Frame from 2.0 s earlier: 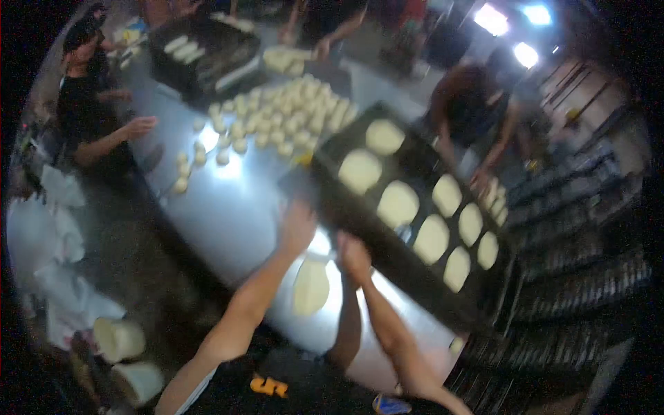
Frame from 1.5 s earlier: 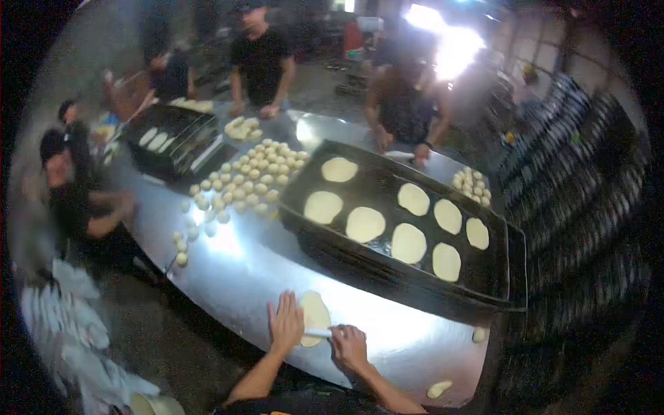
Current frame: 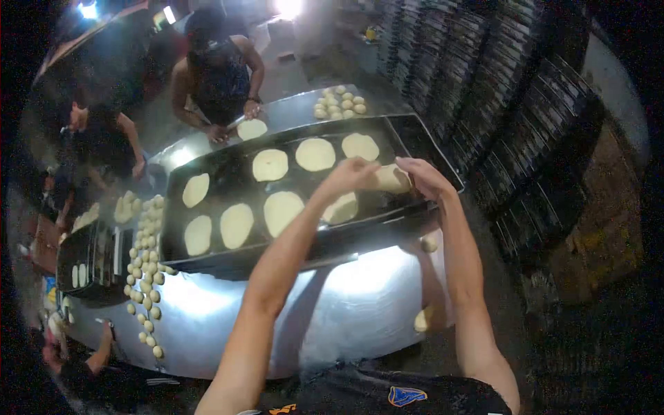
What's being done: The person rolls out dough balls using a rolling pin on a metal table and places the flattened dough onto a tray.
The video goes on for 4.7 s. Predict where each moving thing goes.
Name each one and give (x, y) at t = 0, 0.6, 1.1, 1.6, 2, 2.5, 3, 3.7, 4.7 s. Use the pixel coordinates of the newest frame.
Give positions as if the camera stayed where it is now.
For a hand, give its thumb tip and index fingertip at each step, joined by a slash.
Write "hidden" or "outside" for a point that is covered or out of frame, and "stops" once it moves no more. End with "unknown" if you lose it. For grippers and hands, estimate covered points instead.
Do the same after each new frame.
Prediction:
metal rolling pin: (330, 261) (330, 261) (330, 261) (315, 263) (324, 284) (327, 283) (327, 286) (316, 301) (331, 324)
flattened oval dough: (390, 179) (385, 194) (387, 186) (387, 186) (387, 186) (387, 186) (387, 186) hidden hidden
left hand: (378, 166)/(371, 173) (371, 192)/(358, 186) (284, 363)/(269, 349) (277, 365)/(262, 358) (265, 367)/(248, 362) (194, 304)/(183, 296) (237, 318)/(236, 303) (296, 363)/(290, 345) (364, 286)/(369, 270)
right hand: (397, 162)/(392, 173) (397, 182)/(390, 168) (341, 332)/(329, 322) (326, 278)/(317, 263) (331, 293)/(325, 279) (324, 298)/(321, 281) (322, 301)/(323, 283) (319, 314)/(317, 298) (320, 334)/(326, 324)

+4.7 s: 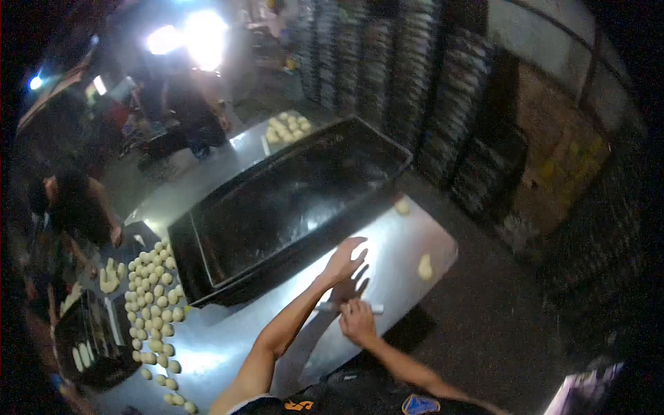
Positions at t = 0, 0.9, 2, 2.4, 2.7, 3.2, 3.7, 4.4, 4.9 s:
metal rolling pin: (348, 308) (323, 306) (304, 357) (262, 339) (247, 333) (302, 362) (248, 336) (293, 318) (293, 275)
round dough piece: (403, 206) (300, 346) (291, 355) (281, 351) (278, 348) (277, 350) (276, 350) (276, 350) (283, 353)
left hand: (365, 254)/(363, 240) (276, 332)/(284, 337) (287, 368)/(274, 364) (235, 340)/(221, 336) (214, 324)/(199, 321) (284, 373)/(268, 369) (216, 329)/(206, 327) (261, 358)/(247, 360) (267, 350)/(268, 348)
right hand: (342, 319)/(344, 307) (318, 314)/(315, 305) (316, 342)/(304, 342) (255, 321)/(249, 316) (253, 323)/(250, 318) (320, 346)/(304, 346) (254, 320)/(250, 318) (315, 308)/(307, 302) (267, 337)/(256, 330)

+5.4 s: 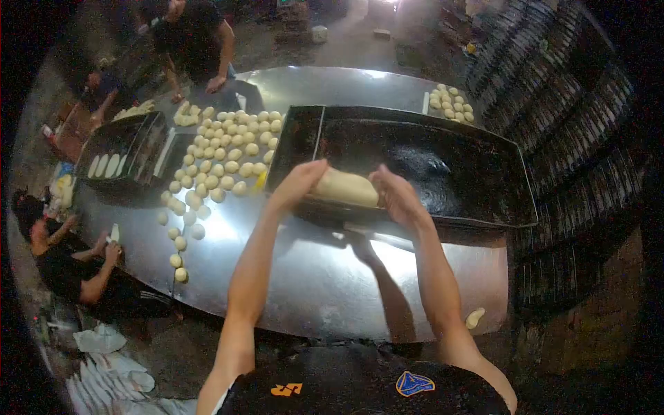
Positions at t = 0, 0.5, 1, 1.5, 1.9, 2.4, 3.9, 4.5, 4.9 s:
metal rolling pin: (380, 236) (380, 236) (380, 236) (380, 236) (380, 236) (381, 276) (369, 268) (328, 299) (308, 244)
round dough piece: (345, 189) (350, 166) (353, 163) (350, 187) stops
elongated dough piece: (475, 317) (475, 317) (475, 317) (475, 317) (475, 317) (475, 317) (475, 317) (324, 301) (319, 289)
left hand: (326, 164)/(334, 176) (357, 141)/(357, 152) (347, 145)/(345, 153) (340, 167)/(339, 163) (344, 171)/(337, 161) (469, 315)/(479, 308) (285, 282)/(279, 272) (302, 295)/(292, 281) (287, 231)/(275, 218)
right hand: (381, 168)/(370, 180) (361, 155)/(358, 152) (370, 142)/(364, 152) (364, 165)/(366, 166) (377, 193)/(376, 182) (389, 283)/(390, 270) (388, 278)/(382, 266) (342, 293)/(334, 283) (321, 244)/(325, 242)

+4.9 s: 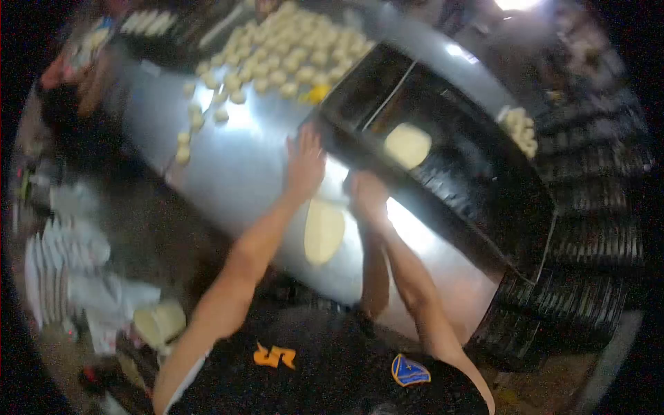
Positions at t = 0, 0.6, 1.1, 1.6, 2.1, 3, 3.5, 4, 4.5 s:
metal rolling pin: (335, 178) (324, 271) (338, 197) (336, 236) (389, 218) (419, 213) stops
elongated dough piece: (324, 230) (323, 232) (321, 236) (323, 234) (327, 229) (318, 242) (336, 228) (451, 202) (454, 182)
left hand: (323, 156)/(316, 136) (306, 256)/(299, 236) (316, 171)/(308, 152) (320, 206)/(311, 182) (323, 224)/(311, 203) (313, 221)/(321, 220) (334, 211)/(341, 213) (457, 183)/(450, 179) (463, 165)/(459, 160)
right hand: (350, 186)/(354, 186) (344, 281)/(345, 268) (352, 196)/(351, 191) (352, 245)/(351, 233) (405, 241)/(407, 227) (331, 226)/(331, 223) (345, 230)/(345, 232) (472, 217)/(464, 215) (476, 177)/(473, 177)

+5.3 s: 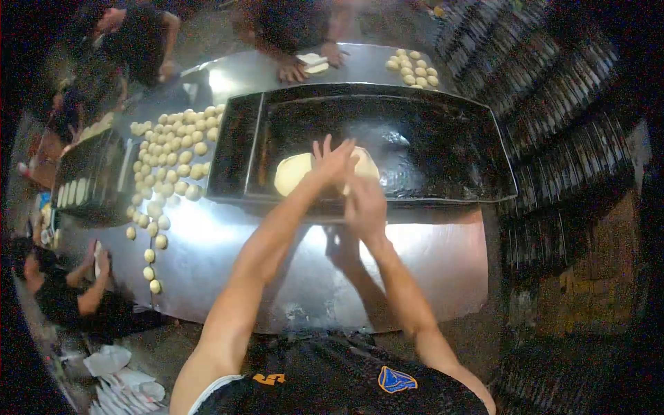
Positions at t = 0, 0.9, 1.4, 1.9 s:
metal rolling pin: (340, 221) (340, 221) (335, 216) (304, 246)
right hand: (353, 195)/(348, 178) (349, 164)/(351, 157) (353, 225)/(354, 214) (320, 260)/(318, 246)

